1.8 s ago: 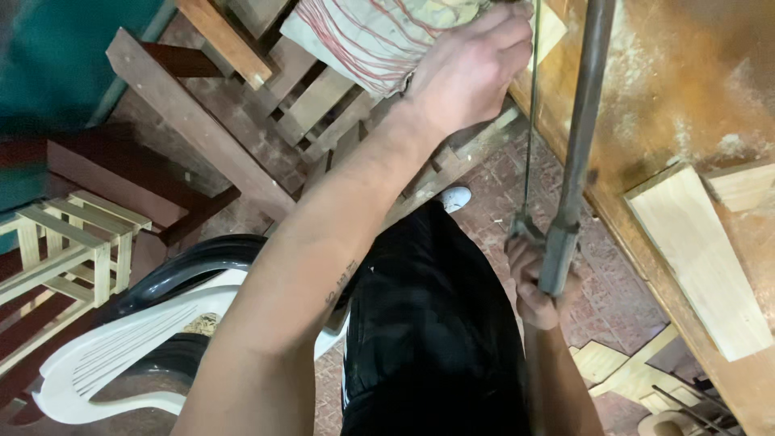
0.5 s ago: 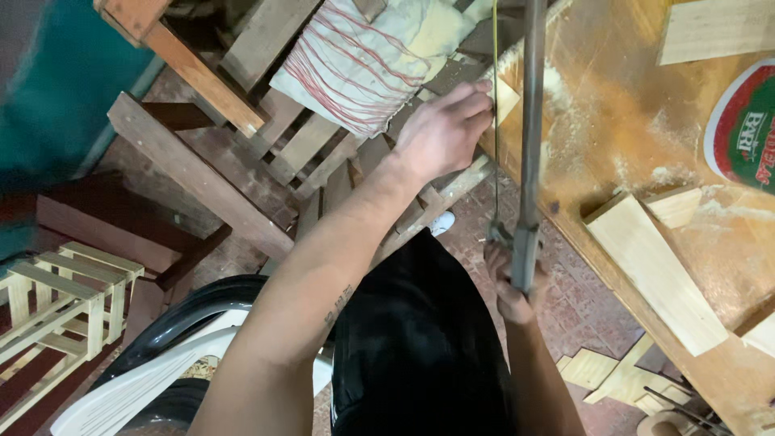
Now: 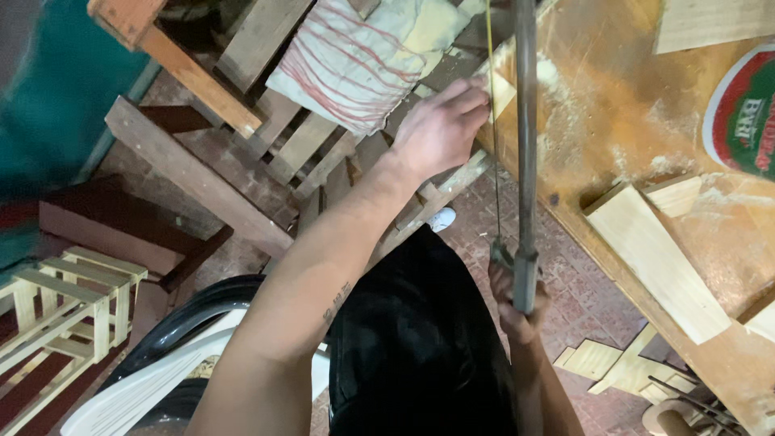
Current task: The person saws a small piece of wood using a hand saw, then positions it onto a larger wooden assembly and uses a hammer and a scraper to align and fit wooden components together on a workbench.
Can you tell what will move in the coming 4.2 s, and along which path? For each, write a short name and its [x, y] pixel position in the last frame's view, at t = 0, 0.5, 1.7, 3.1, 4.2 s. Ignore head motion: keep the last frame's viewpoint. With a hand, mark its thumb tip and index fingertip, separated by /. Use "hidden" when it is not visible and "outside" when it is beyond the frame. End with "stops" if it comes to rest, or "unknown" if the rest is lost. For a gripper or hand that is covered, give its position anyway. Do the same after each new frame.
metal-framed hacksaw: [517, 139] [517, 111] [618, 112] [653, 181] [653, 181]
small square wood piece: [496, 92] [497, 94] [466, 75] outside outside
left hand: [468, 117]/[484, 120] [468, 111]/[481, 121] [466, 90]/[445, 91] outside outside
right hand: [504, 303]/[510, 305] [493, 270]/[497, 272] [634, 233]/[656, 243] outside outside

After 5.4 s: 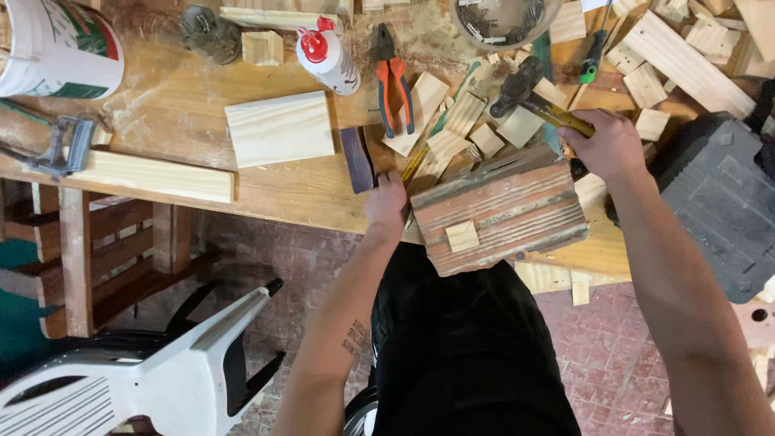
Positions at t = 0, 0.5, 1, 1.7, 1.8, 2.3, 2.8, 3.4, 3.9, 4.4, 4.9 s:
small square wood piece: [461, 236] [461, 236] [461, 236] [466, 232] [474, 231] [483, 231] [483, 235] [483, 235] [485, 239] [485, 232] [486, 230]
yellow-handled hammer: [541, 104] [551, 124] stops
green and yellow saw blade: [437, 121] [437, 121] [465, 181] [500, 258] [492, 258] [484, 251] [540, 290] [518, 263] [494, 254] [494, 252] [494, 247]
left hand: [391, 187]/[393, 181] [397, 199]/[378, 189] [356, 197]/[353, 202] [459, 242]/[458, 225] [468, 243]/[466, 225] [473, 237]/[470, 232] [455, 292]/[461, 293] [443, 234]/[447, 229] [471, 237]/[500, 229] stops
right hand: [563, 127]/[571, 113] [535, 156]/[534, 148] [434, 168]/[419, 134] [492, 276]/[501, 242] [484, 277]/[492, 247] [486, 280]/[487, 253] [554, 295]/[546, 271] [519, 284]/[520, 275] [499, 275]/[494, 254] [506, 286]/[495, 254] [503, 283]/[495, 256]

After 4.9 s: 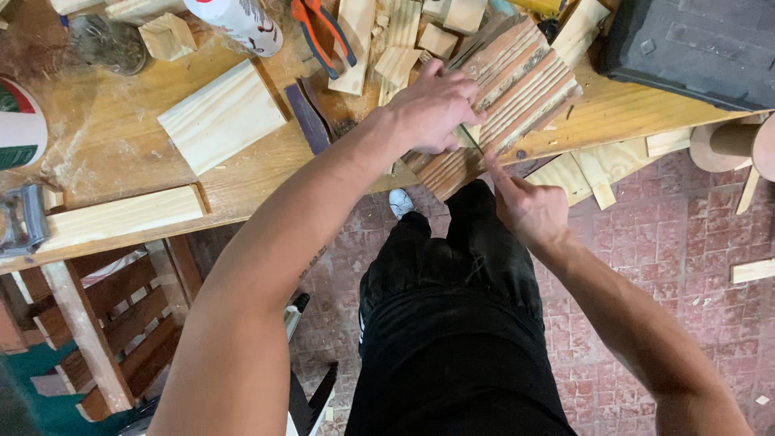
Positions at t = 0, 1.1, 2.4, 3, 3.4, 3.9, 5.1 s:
left hand: [457, 151]/[481, 124] [453, 148]/[482, 122] [444, 135]/[486, 115] stops
right hand: [509, 185]/[489, 156] [503, 186]/[489, 158] [506, 179]/[492, 158] [508, 178]/[493, 155] [506, 181]/[495, 156] [508, 177]/[494, 158] [515, 188]/[504, 163]

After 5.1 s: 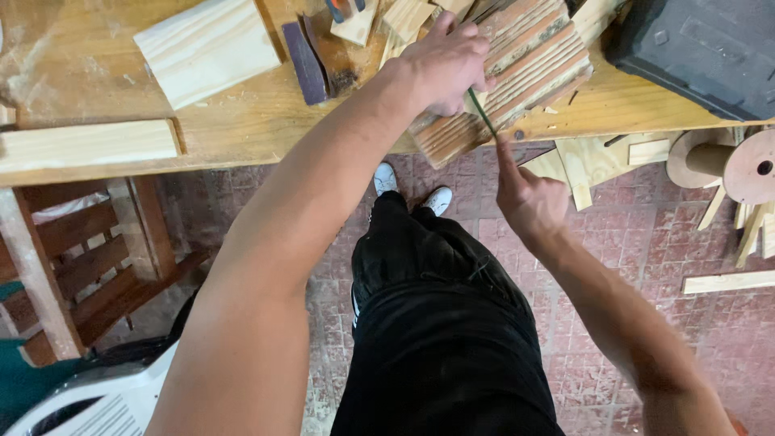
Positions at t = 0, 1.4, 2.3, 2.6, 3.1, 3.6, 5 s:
left hand: [452, 103]/[493, 86] [452, 99]/[495, 88] [451, 107]/[490, 87] [450, 108]/[491, 88] [449, 105]/[489, 88] [450, 111]/[485, 93] [460, 119]/[479, 91]
right hand: [508, 165]/[503, 138] [492, 138]/[493, 182] [490, 167]/[496, 161] [498, 152]/[509, 194] [490, 147]/[493, 188] [493, 159]/[489, 161] [481, 149]/[483, 187]

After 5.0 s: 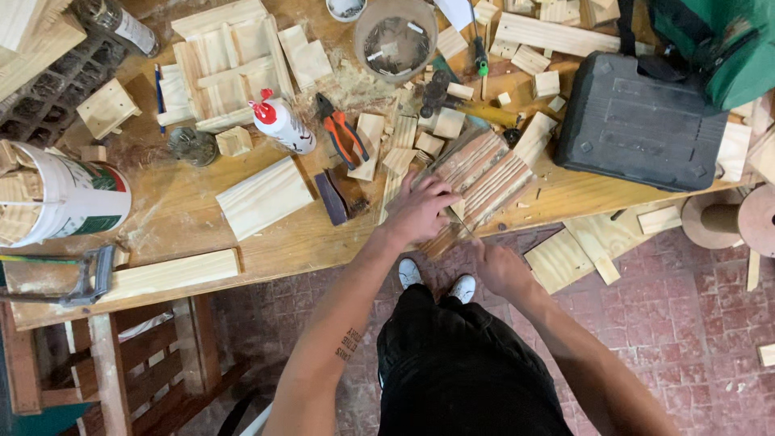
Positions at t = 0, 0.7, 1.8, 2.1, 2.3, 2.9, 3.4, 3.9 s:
small square wood piece: [455, 210] [455, 210] [456, 211] [456, 211] [457, 209] [456, 210] [446, 196] [445, 194]
green and yellow saw blade: [470, 233] [472, 239] [472, 243] [473, 244] [473, 241] [479, 249] [505, 222] [494, 193]
left hand: [448, 224]/[458, 202] [450, 223]/[458, 204] [449, 222]/[461, 198] [450, 222]/[460, 202] [452, 221]/[460, 203] [450, 224]/[461, 202] [446, 224]/[439, 184] [442, 218]/[437, 184]
right hand: [469, 243]/[480, 273] [477, 247]/[475, 274] [471, 255]/[477, 289] [477, 252]/[482, 280] [468, 248]/[474, 279] [475, 254]/[478, 286] [480, 225]/[486, 223] [487, 201]/[487, 181]

